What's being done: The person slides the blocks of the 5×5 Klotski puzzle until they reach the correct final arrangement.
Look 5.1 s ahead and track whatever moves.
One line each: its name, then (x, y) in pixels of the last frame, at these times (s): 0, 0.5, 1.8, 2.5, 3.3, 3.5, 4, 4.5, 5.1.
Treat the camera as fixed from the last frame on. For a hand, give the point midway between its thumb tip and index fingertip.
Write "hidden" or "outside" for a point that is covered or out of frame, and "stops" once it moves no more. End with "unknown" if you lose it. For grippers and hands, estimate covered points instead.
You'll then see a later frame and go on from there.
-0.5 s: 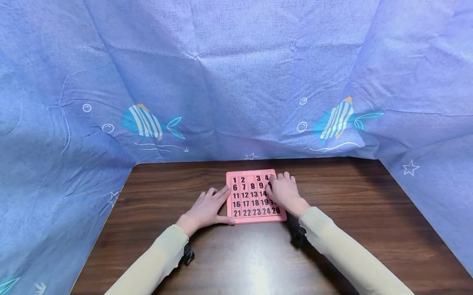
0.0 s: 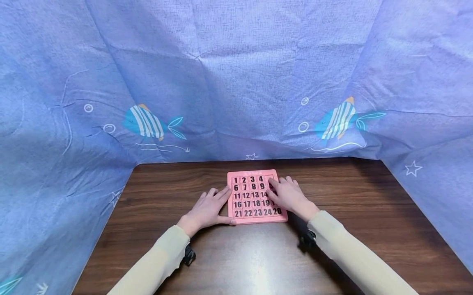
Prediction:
pink tile number 15: (274, 203) (274, 203) (274, 203) (274, 201) (273, 196) stops
pink tile number 20: (277, 211) (277, 211) (277, 211) (277, 211) (277, 211) (276, 210) (274, 201) stops
right hand: (269, 187) (276, 206) (274, 201) (272, 200) (275, 204) (277, 213) (279, 209) (285, 207) (277, 219)

